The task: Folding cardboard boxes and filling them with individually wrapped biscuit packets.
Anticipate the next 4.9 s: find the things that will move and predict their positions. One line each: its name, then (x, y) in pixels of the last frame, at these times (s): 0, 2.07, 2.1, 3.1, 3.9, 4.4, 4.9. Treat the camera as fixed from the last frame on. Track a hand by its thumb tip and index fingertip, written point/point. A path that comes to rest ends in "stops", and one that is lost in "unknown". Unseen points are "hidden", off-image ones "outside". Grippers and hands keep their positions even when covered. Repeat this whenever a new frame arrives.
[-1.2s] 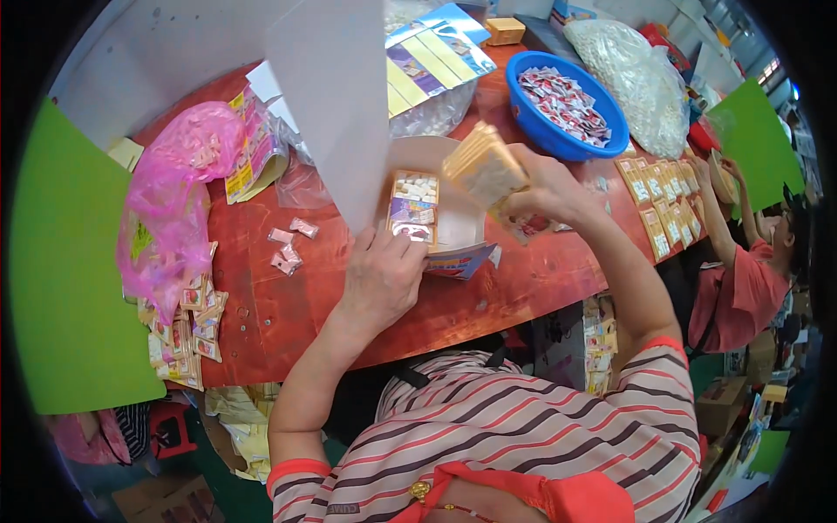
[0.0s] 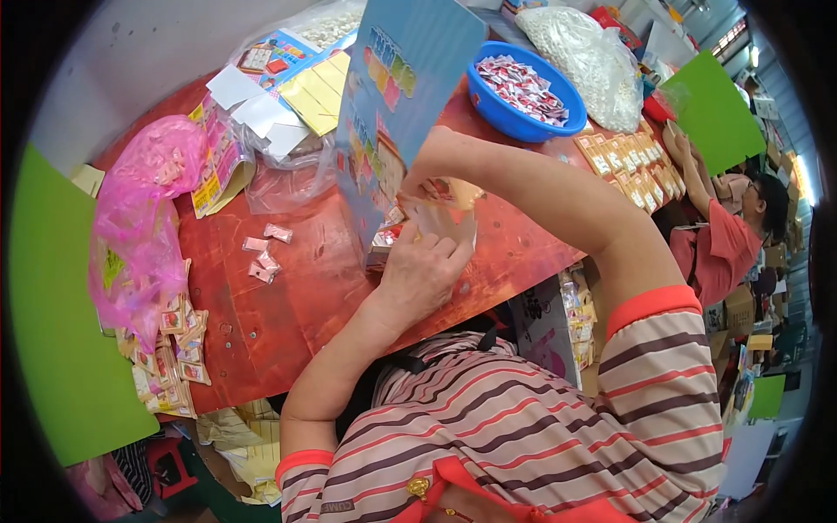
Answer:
cardboard display box with tall lid: (418, 222) (386, 188) stops
stack of orange snack packets: (442, 196) (406, 195) (405, 194) (398, 191) (397, 192) (394, 191) (389, 189)
left hand: (449, 259)/(469, 228) (344, 229)/(326, 199) (342, 234)/(318, 204) (374, 214)/(367, 207) (380, 211)/(376, 199) (378, 222)/(379, 185) (425, 250)/(428, 235)
right hand: (421, 191)/(414, 181) (393, 198)/(388, 195) (393, 199)/(387, 196) (384, 190)/(377, 187) (399, 207)/(392, 207) (400, 206)/(399, 210) (393, 211)/(391, 209)

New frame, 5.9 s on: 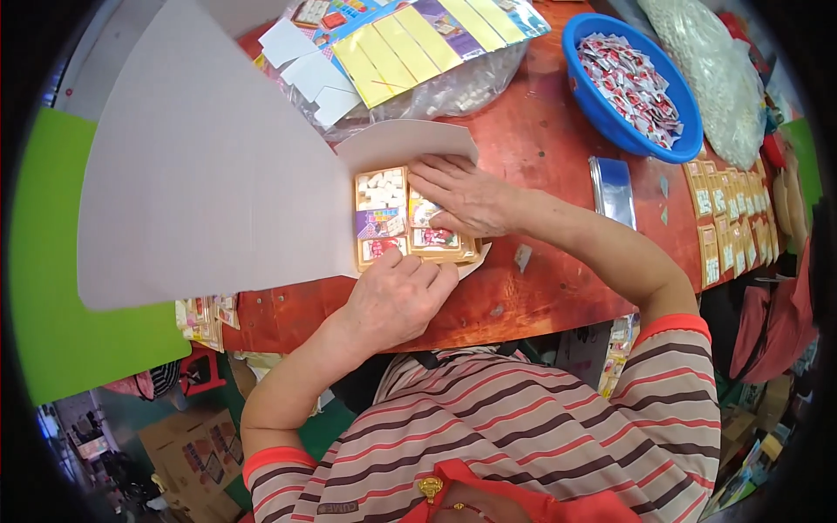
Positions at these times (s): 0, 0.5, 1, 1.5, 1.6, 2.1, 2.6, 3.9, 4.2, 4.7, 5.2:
cardboard display box with tall lid: (412, 203) (417, 206) (397, 194) (309, 260) stops
stack of orange snack packets: (438, 220) (439, 183) stops
stack of orange snack packets: hidden hidden hidden (220, 266) (220, 266) (239, 240) (251, 233) (231, 271) (232, 338) (247, 383) (250, 321)
snack packet with purple label: hidden hidden hidden (226, 295) (223, 295) (241, 315) (225, 326) (225, 326) (225, 326) (225, 326) (258, 285)
left hand: (431, 291)/(438, 278) (345, 311)/(320, 275) (347, 202)/(345, 176) (233, 312)/(222, 306) (231, 298)/(218, 291) (273, 264)/(256, 254) (240, 257)/(246, 257) (232, 280)/(232, 256) (244, 337)/(240, 309) (243, 374)/(236, 352) (246, 335)/(243, 311)
right hand: (436, 220)/(413, 174) (408, 267)/(366, 238) (402, 207)/(370, 182) (339, 329)/(325, 317) (283, 311)/(277, 294) (250, 234)/(247, 210) (279, 209)/(282, 192) (252, 246)/(248, 227) (260, 347)/(239, 327) (300, 391)/(268, 388) (280, 270)/(276, 247)

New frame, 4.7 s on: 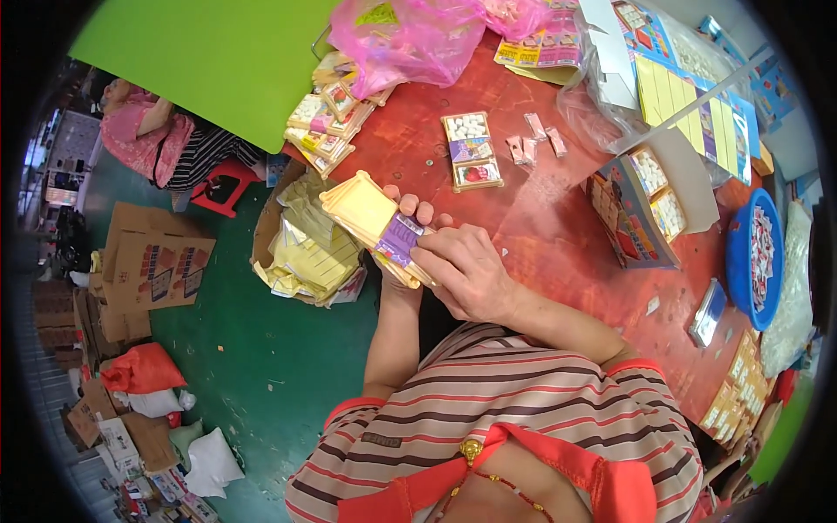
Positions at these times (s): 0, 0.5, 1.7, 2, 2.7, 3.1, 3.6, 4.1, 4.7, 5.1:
stack of orange snack packets: (379, 229) (402, 172) (392, 225) (384, 218) (388, 215) (380, 192) (392, 169) (387, 193) (384, 206) (399, 191)
snack packet with blue label: hidden hidden hidden hidden (373, 50) (378, 43) (418, 129) (399, 167) (391, 185) (407, 169)
snack packet with yellow label: hidden hidden hidden hidden (389, 90) (389, 90) (389, 90) (397, 111) (424, 121) (437, 143)
pink plastic bag: (425, 33) (425, 33) (425, 33) (425, 33) (430, 1) (437, 15) stops
left hand: (369, 216)/(390, 187) (380, 181)/(397, 157) (371, 218)/(406, 198) (357, 224)/(379, 199) (362, 222)/(376, 200) (350, 207)/(368, 182) (360, 183)/(376, 159) (357, 207)/(378, 179) (354, 223)/(371, 198) (365, 206)/(381, 181)
right hand: (434, 280)/(416, 251) (483, 156)/(496, 136) (430, 236)/(416, 217) (369, 152)/(358, 137) (398, 50)/(394, 30) (400, 49)/(395, 36) (414, 128)/(404, 112) (412, 99)/(366, 75) (439, 128)/(425, 100) (435, 164)/(453, 129)

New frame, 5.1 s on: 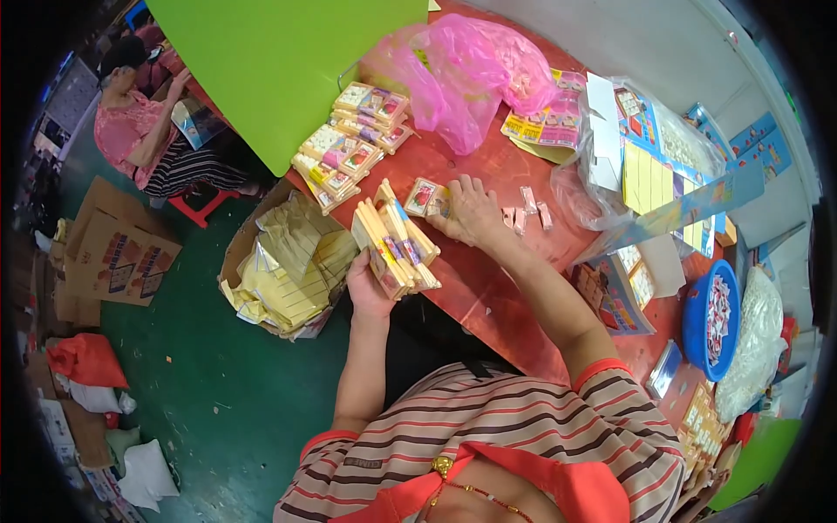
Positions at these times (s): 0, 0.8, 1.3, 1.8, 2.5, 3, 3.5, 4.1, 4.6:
cardboard display box with tall lid: (625, 281) (625, 281) (625, 281) (625, 281) (625, 281) (625, 281) (625, 281) (641, 288) (653, 286)
stack of orange snack packets: (395, 242) (393, 268) (415, 271) (446, 282) (484, 271) (492, 273) (551, 326) (674, 274) (637, 271)
snack packet with blue label: (405, 222) (407, 250) (432, 249) hidden hidden hidden hidden hidden hidden
snack packet with yellow label: (430, 200) (465, 231) (475, 254) (472, 263) hidden hidden hidden hidden hidden
left hand: (360, 250)/(379, 229) (359, 279)/(380, 250) (380, 279)/(402, 250) (426, 292)/(439, 256) (481, 305)/(459, 242) (487, 305)/(461, 243) (505, 342)/(526, 304) (617, 244)/(622, 233) (629, 276)/(635, 261)
right hand: (431, 222)/(452, 191) (470, 232)/(471, 225) (491, 257)/(486, 241) (481, 278)/(473, 260) (482, 311)/(510, 244) (475, 308)/(476, 268) (543, 364)/(580, 310) (680, 273)/(665, 260) (637, 259)/(626, 255)

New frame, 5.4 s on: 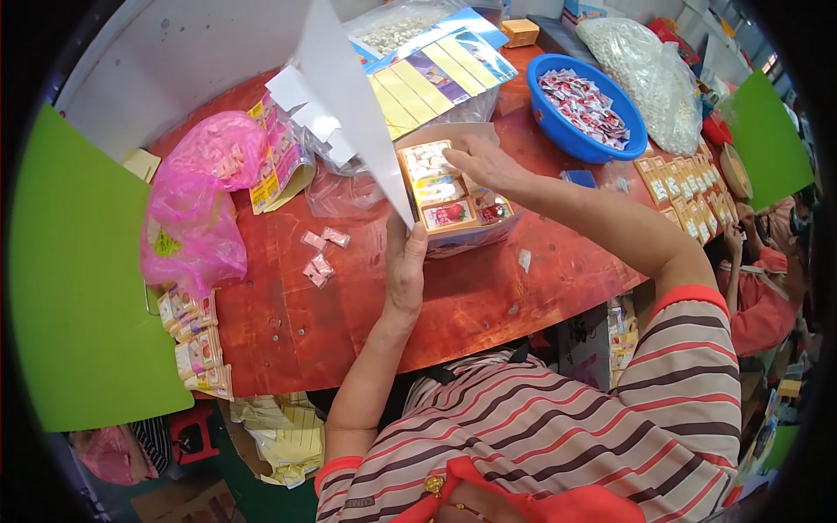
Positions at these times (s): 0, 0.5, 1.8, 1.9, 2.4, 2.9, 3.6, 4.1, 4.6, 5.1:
cardboard display box with tall lid: (458, 196) (469, 212) (445, 238) stops
snack packet with pink label: (199, 353) (199, 353) (207, 339) (223, 318) (244, 293) (250, 295) (273, 358) (271, 388) (282, 397) (292, 399)
snack packet with yellow label: hidden hidden hidden hidden (270, 310) (273, 303) (291, 287) (276, 318) stops
snack packet with yellow label: hidden (206, 385) (233, 349) (247, 334) (245, 327) stops
snack packet with purple label: hidden hidden (200, 301) (215, 282) (270, 247) stops
left hand: (415, 226)/(413, 199) (438, 230)/(406, 191) (248, 339)/(216, 346) (267, 330)/(237, 329) (260, 354)/(248, 345) (279, 335)/(274, 321) (275, 368)/(265, 352) (279, 395)/(257, 367) (292, 391)/(286, 352) (295, 396)/(291, 359)
right hand: (439, 160)/(448, 156) (461, 174)/(440, 141) (229, 297)/(209, 282) (253, 282)/(233, 264) (263, 295)/(251, 276) (266, 278)/(260, 268) (296, 298)/(261, 276) (309, 365)/(291, 352) (334, 391)/(310, 383) (317, 366)/(306, 364)

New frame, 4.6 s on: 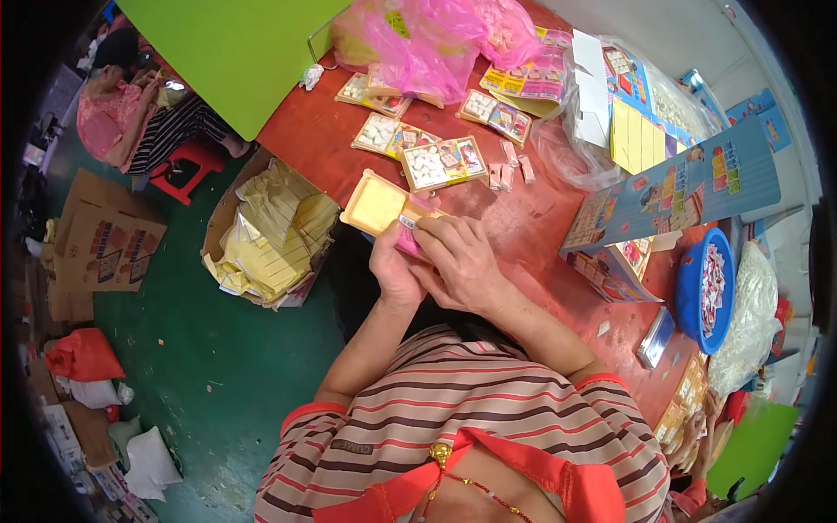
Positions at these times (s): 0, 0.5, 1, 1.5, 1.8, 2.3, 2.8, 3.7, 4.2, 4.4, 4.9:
snack packet with pink label: (396, 218) (398, 230) (398, 235) (408, 241) (407, 250) (405, 264) (400, 263) (401, 269) (406, 268) stops
left hand: (395, 223)/(419, 192) (387, 229)/(413, 201) (388, 231)/(412, 205) (404, 241)/(421, 216) (399, 258)/(420, 212) (409, 277)/(414, 220) (384, 256)/(412, 223) (417, 277)/(416, 237) (406, 266)/(415, 247) (408, 266)/(417, 247) (398, 258)/(413, 243)
right hand: (424, 263)/(423, 235) (437, 230)/(437, 218) (433, 252)/(421, 225) (437, 263)/(434, 251) (431, 266)/(435, 251) (435, 266)/(428, 253) (438, 269)/(441, 258) (427, 275)/(433, 261) (426, 269)/(428, 263) (422, 265)/(430, 267) (428, 273)/(422, 260)

